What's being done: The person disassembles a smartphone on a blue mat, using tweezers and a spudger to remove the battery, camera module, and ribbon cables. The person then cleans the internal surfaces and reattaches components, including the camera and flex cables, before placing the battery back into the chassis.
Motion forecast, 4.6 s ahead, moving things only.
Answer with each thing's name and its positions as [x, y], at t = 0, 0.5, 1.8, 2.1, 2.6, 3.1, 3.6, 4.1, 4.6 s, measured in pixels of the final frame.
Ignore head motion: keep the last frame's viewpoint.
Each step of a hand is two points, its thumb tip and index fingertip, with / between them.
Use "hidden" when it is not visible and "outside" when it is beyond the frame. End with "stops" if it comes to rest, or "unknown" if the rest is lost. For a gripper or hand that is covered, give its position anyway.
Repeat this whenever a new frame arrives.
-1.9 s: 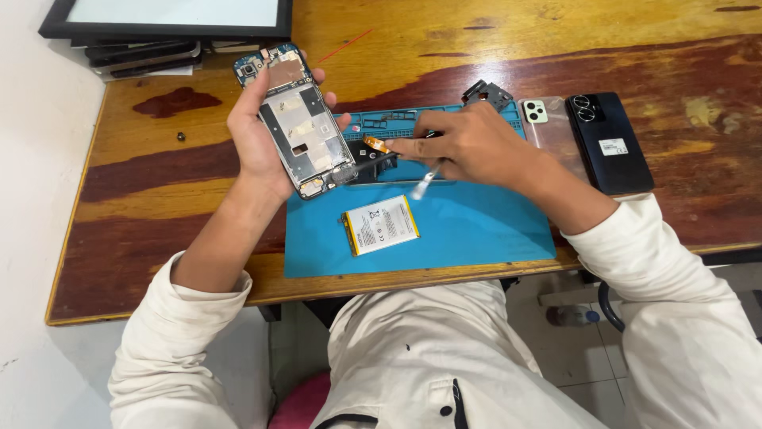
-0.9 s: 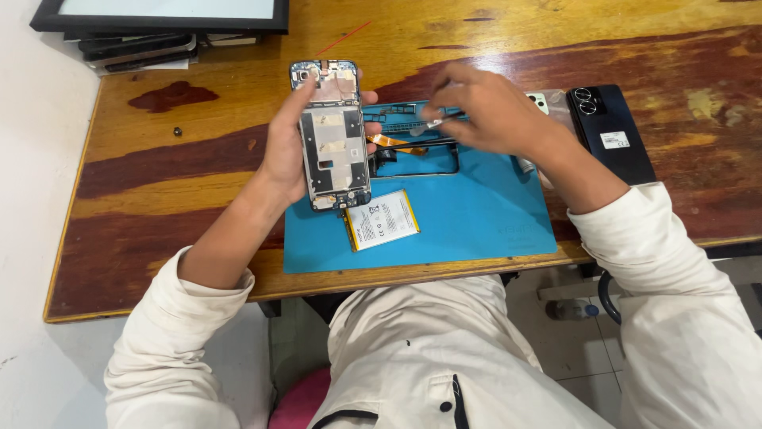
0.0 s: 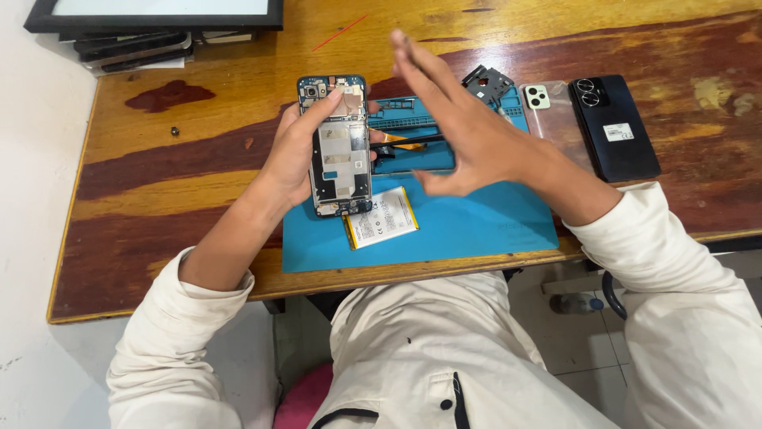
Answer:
opened smartphone chassis: [336, 147] [336, 151] [336, 157] [334, 155] [333, 158] [346, 167] [351, 172] [352, 171] [347, 166]
flat metal spudger: [431, 97] [410, 108] [411, 117] [411, 115] [413, 116] [425, 106] [424, 106] [421, 112] [421, 106]
left hand: [333, 88]/[363, 97] [346, 97]/[362, 82] [346, 104]/[360, 84] [340, 99]/[359, 81] [340, 99]/[361, 81] [359, 118]/[378, 97] [366, 126]/[382, 106] [367, 125]/[383, 105] [360, 117]/[377, 97]
right hand: [419, 134]/[398, 78] [413, 110]/[394, 91] [409, 119]/[391, 104] [405, 115]/[393, 106] [403, 116]/[391, 105] [398, 114]/[395, 119] [395, 123]/[399, 131] stops

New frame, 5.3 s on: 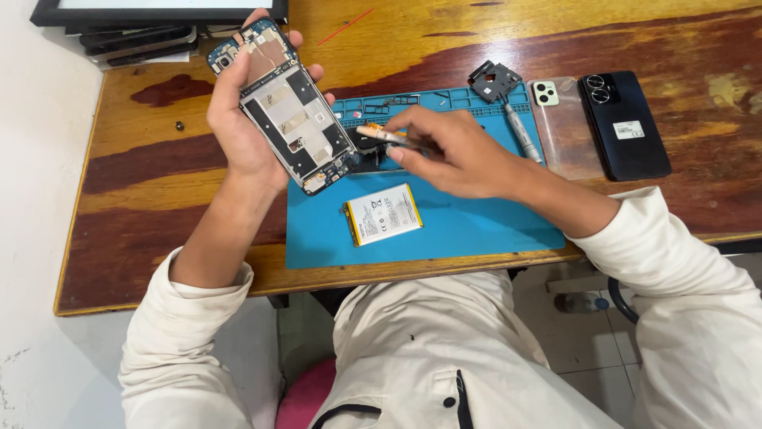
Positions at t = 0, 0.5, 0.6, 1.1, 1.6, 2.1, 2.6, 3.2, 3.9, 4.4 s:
opened smartphone chassis: [283, 106] [275, 104] [280, 106] [328, 141] [334, 147] [333, 146] [332, 146] [332, 148] [337, 152] [341, 151]
flat metal spudger: [407, 142] [394, 164] [393, 167] [401, 168] [394, 170] [394, 171] [393, 175] [378, 220] [368, 224] [380, 222]
left hand: [239, 57]/[264, 12] [227, 63]/[242, 15] [233, 71]/[246, 22] [282, 63]/[342, 62] [292, 69]/[353, 73] [290, 69]/[351, 73] [290, 68]/[351, 74] [291, 71]/[348, 75] [296, 76]/[354, 81] [298, 75]/[354, 75]
right hand: [396, 155]/[391, 136] [389, 170]/[377, 155] [387, 172]/[376, 160] [384, 189]/[386, 178] [374, 201]/[373, 187] [374, 200]/[383, 188] [376, 198]/[379, 190] [371, 224]/[346, 212] [371, 228]/[362, 216] [372, 226]/[370, 208]

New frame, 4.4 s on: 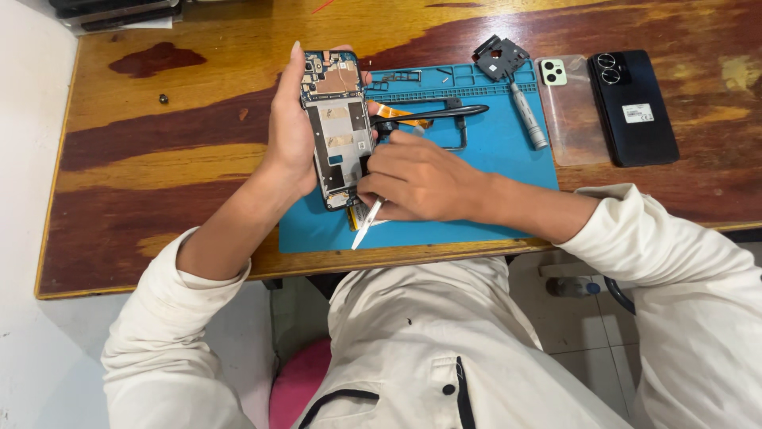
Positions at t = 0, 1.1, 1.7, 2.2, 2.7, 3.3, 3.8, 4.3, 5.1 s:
opened smartphone chassis: [337, 130] [335, 125] [315, 106] [320, 107] [324, 116] [332, 123] [344, 137] [337, 131] [361, 148]
flat metal spudger: [377, 206] [392, 191] [413, 152] [406, 143] [400, 187] [397, 206] [432, 118] [409, 196] [404, 143]
left hand: [291, 46]/[351, 49] [276, 42]/[343, 33] [247, 26]/[315, 8] [258, 30]/[321, 13] [266, 33]/[335, 27] [278, 41]/[345, 37] [308, 50]/[370, 59] [290, 45]/[356, 57] [361, 111]/[389, 98]
right hand: [369, 210]/[367, 191] [392, 205]/[393, 193] [410, 165]/[415, 155] [403, 158]/[401, 146] [383, 204]/[362, 176] [387, 213]/[363, 201] [404, 102]/[409, 100] [385, 203]/[375, 191] [383, 140]/[381, 127]

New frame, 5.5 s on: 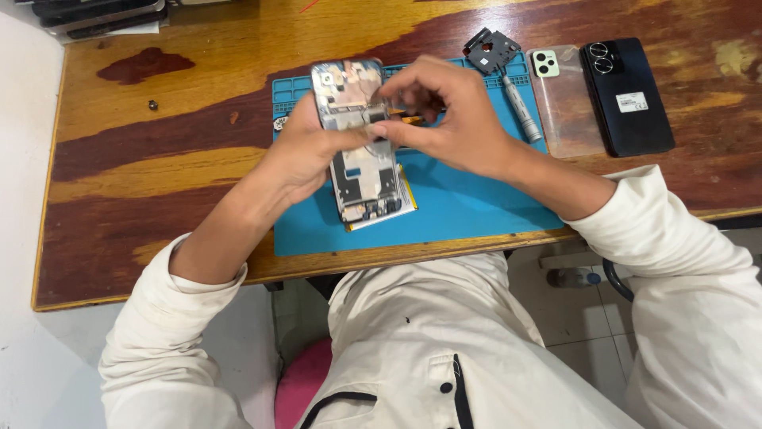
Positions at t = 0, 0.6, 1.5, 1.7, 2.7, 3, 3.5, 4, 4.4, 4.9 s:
opened smartphone chassis: [358, 142] [293, 87] [285, 86] [287, 88] [279, 86] [277, 87] [276, 84] [278, 87] stops
flat metal spudger: [402, 117] [426, 92] [450, 90] [435, 81] [427, 118] [413, 132] [434, 98] [438, 103] [428, 83] [416, 78]
left hand: [375, 132]/[378, 92] [309, 66]/[295, 17] [301, 60]/[288, 12] [299, 63]/[287, 16] [291, 63]/[276, 19] [292, 66]/[268, 22] [293, 61]/[274, 11] [292, 59]/[280, 10] [285, 59]/[275, 12] [289, 62]/[282, 16]
right hand: [382, 130]/[387, 99] [412, 97]/[411, 80] [426, 108]/[408, 103] [422, 93]/[404, 98] [397, 135]/[384, 128] [385, 142]/[374, 132] [404, 107]/[394, 102] [405, 119]/[396, 112] [408, 95]/[392, 101] [407, 80]/[393, 95]

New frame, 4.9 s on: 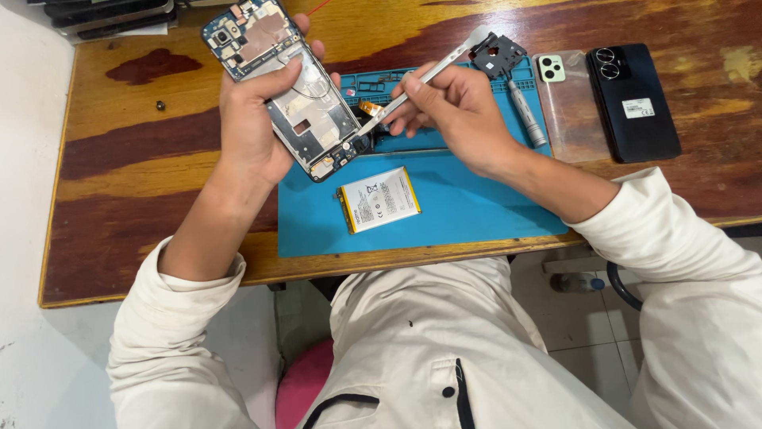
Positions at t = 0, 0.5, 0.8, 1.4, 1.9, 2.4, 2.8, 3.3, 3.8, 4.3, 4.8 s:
opened smartphone chassis: [288, 89] [300, 96] [304, 99] [305, 100] [301, 101] [269, 183] [280, 190] [292, 178] stops
flat metal spudger: [421, 81] [405, 152] [394, 178] [395, 193] [402, 165] [402, 120] [428, 86] [440, 74] [438, 101] [472, 129] [474, 124]
black cleaning brush: [422, 117] [422, 117] [422, 117] [422, 117] [422, 117] [422, 117] [422, 117] [422, 117] [407, 117] [411, 172] [408, 176]
small dark circuit board: hidden hidden hidden [357, 168] [382, 183] [384, 193] stops
left hand: [295, 65]/[289, 19] [312, 72]/[307, 29] [321, 75]/[314, 32] [336, 85]/[325, 38] [304, 41]/[316, 46] [258, 135]/[247, 111] [264, 150]/[252, 122] [298, 140]/[276, 112] [367, 241]/[340, 158] [380, 213]/[375, 186] [383, 209]/[382, 186]
right hand: [413, 84]/[398, 98] [389, 169]/[368, 138] [379, 186]/[355, 152] [376, 186]/[372, 175] [385, 182]/[376, 176] [407, 128]/[405, 109] [429, 101]/[434, 83] [442, 79]/[445, 68] [439, 123]/[436, 101] [477, 165]/[466, 156] [470, 165]/[466, 161]

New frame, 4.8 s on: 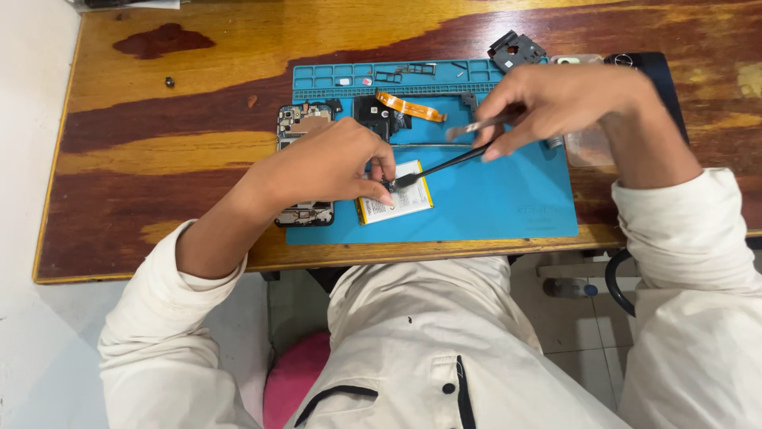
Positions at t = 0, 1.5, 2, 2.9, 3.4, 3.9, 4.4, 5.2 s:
flat metal spudger: [488, 122] [482, 122] [481, 108] [477, 79] [503, 61] [516, 53] [492, 74] [496, 70]
black cleaning brush: [455, 161] [452, 152] [462, 133] [487, 83] [493, 52] [494, 47] [486, 65] [491, 63]
small dark circuit board: [391, 185] [397, 195] [397, 195] [398, 128] [400, 101] [398, 86] [392, 71] [390, 65]
right hand: [482, 163]/[478, 159] [479, 144]/[466, 138] unknown

